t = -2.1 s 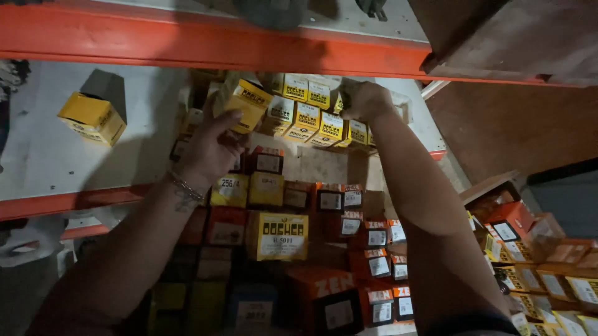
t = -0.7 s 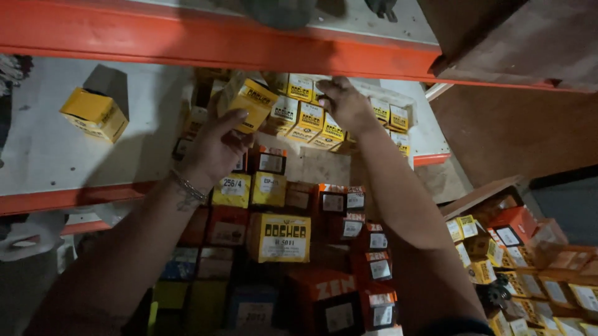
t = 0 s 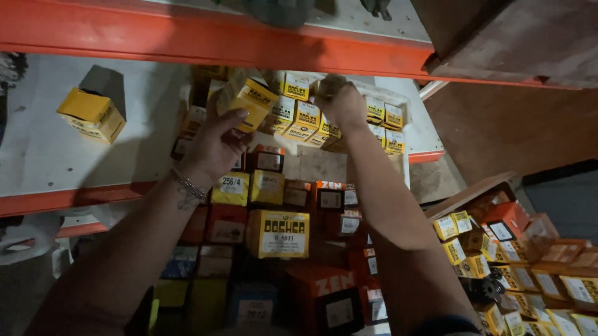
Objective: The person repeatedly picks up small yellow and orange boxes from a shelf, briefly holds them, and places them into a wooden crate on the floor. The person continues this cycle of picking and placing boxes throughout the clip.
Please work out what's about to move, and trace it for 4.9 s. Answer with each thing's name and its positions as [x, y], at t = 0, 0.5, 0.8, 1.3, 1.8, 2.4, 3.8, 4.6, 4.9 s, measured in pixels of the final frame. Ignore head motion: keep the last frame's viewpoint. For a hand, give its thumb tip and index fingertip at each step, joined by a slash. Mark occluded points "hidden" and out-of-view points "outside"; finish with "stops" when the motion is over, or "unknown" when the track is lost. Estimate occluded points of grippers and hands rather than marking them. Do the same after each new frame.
yellow Docher box: [247, 101] [249, 105] [248, 103] [251, 104] [252, 103] [252, 103] [252, 107] [269, 110] [277, 113]
yellow box with crumpled top: [322, 91] [327, 97] [330, 100] [335, 105] [335, 105] hidden hidden hidden hidden
left hand: [247, 112]/[231, 91] [251, 112]/[235, 91] [249, 112]/[232, 87] [251, 114]/[231, 86] [254, 115]/[242, 89] [256, 115]/[241, 90] [251, 117]/[237, 92] [274, 124]/[263, 100] [271, 122]/[260, 88]
right hand: [320, 106]/[329, 97] [315, 92]/[336, 89] [322, 94]/[336, 91] [340, 96]/[344, 98] [340, 118]/[320, 100] [332, 103]/[326, 96] [289, 81]/[297, 92] [282, 140]/[277, 79] [284, 126]/[289, 98]

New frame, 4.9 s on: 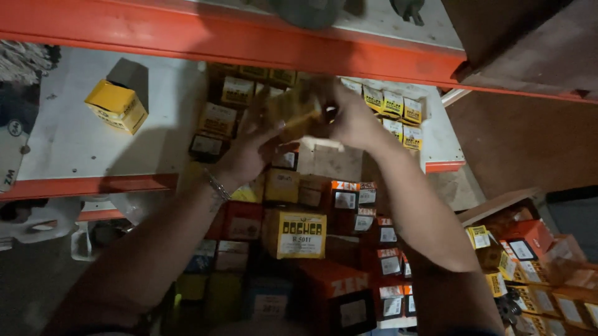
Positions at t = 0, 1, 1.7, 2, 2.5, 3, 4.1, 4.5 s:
yellow Docher box: [296, 112] [339, 87] [336, 87] [333, 89] [339, 89] [344, 89] stops
left hand: [289, 120]/[280, 86] [265, 111]/[261, 92] [267, 109]/[263, 92] [267, 113]/[263, 96] [287, 125]/[284, 109] [283, 124]/[281, 110] [299, 133]/[293, 123] [290, 129]/[286, 120]
right hand: [302, 125]/[309, 97] [343, 99]/[359, 91] [341, 86]/[351, 79] [332, 80]/[349, 93] [315, 86]/[327, 98] [338, 83]/[346, 86] [445, 272]/[457, 257] [370, 322]/[391, 314]

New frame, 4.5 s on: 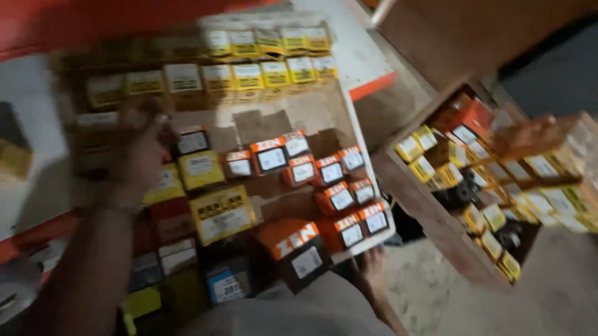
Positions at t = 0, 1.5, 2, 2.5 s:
right hand: [353, 258]/[366, 244] [348, 231]/[359, 212] [353, 243]/[365, 225] [313, 254]/[323, 232]

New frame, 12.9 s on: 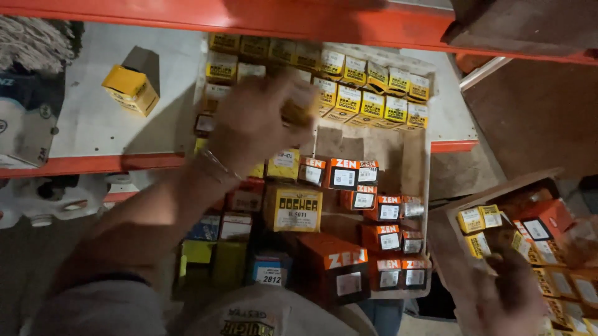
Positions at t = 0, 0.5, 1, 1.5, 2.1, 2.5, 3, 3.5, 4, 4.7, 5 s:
small yellow Docher box: [299, 103] [343, 141] [338, 131] [354, 140] [366, 148] stops
small yellow Docher box: [215, 97] [215, 97] [223, 100] [224, 102] [223, 101] [227, 88] [334, 117] [341, 143] stops
left hand: [322, 123]/[304, 86] [305, 135]/[297, 79] [234, 108]/[231, 87] [229, 110]/[235, 88] [213, 114]/[219, 98] [220, 110]/[232, 73] [323, 138]/[336, 122] [334, 161]/[350, 129] [275, 101]/[283, 90] [246, 91]/[266, 77] [248, 103]/[275, 70]
right hand: [454, 244]/[475, 223] [329, 153]/[344, 113] [332, 143]/[332, 116] [352, 149]/[345, 124] [445, 275]/[449, 265] [431, 295]/[437, 276] [421, 294]/[427, 276] [419, 301]/[426, 281] [414, 290]/[426, 267] [409, 290]/[422, 269] [408, 289]/[421, 267]

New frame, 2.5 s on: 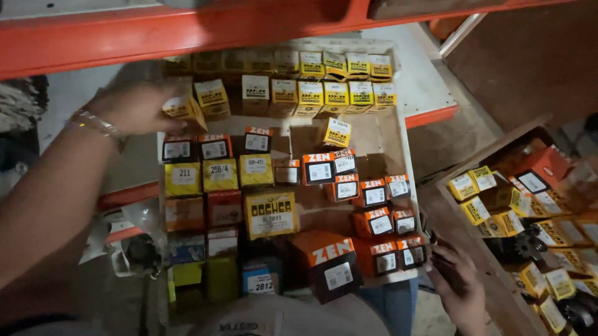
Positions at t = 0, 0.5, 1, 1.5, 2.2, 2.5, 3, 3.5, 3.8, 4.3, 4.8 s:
small yellow Docher box: [184, 108] [287, 114] [313, 138] stops
yellow box with white label: [384, 95] [384, 95] [384, 95] [384, 95] [384, 95] [384, 95] [384, 95] [384, 95] [384, 95] [390, 105] [407, 111]
left hand: [182, 130]/[188, 92] [282, 137]/[292, 119] [309, 157]/[320, 122] [235, 110]/[241, 98] [209, 106]/[226, 88] [214, 117]/[233, 79] [337, 122]/[352, 98] [372, 101]/[392, 79] [375, 123]/[389, 86] [376, 122]/[390, 85] [387, 128]/[405, 92]
right hand: [432, 271]/[435, 251] [422, 272]/[425, 253] [421, 280]/[426, 258] [413, 270]/[423, 244] [410, 270]/[421, 246] [410, 269]/[419, 245] [409, 270]/[418, 245] [409, 269]/[418, 250] stops

